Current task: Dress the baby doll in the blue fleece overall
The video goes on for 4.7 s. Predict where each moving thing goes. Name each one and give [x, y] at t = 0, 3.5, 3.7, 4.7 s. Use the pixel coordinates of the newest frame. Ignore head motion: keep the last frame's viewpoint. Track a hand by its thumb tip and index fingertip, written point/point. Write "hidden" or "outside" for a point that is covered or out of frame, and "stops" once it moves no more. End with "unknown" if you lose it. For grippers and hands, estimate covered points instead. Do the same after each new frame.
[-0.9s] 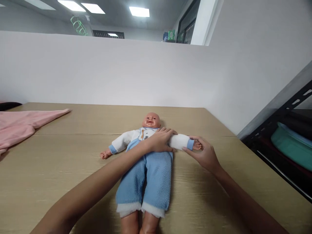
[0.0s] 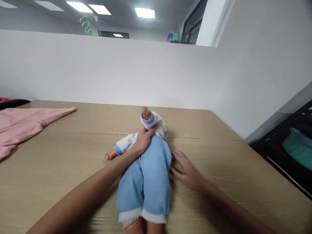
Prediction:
baby doll in blue fleece overall: [148, 156] hidden [141, 153] [158, 159]
right hand: [169, 167]/[167, 151] [168, 173]/[175, 178] [170, 172]/[175, 176] [199, 141]/[184, 144]

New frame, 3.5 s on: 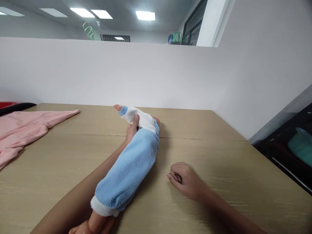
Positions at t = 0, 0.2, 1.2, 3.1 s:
baby doll in blue fleece overall: hidden [143, 155] [160, 161] [158, 163]
right hand: [170, 175]/[178, 180] [173, 173]/[177, 178] [201, 142]/[186, 145] [183, 152]/[184, 166]

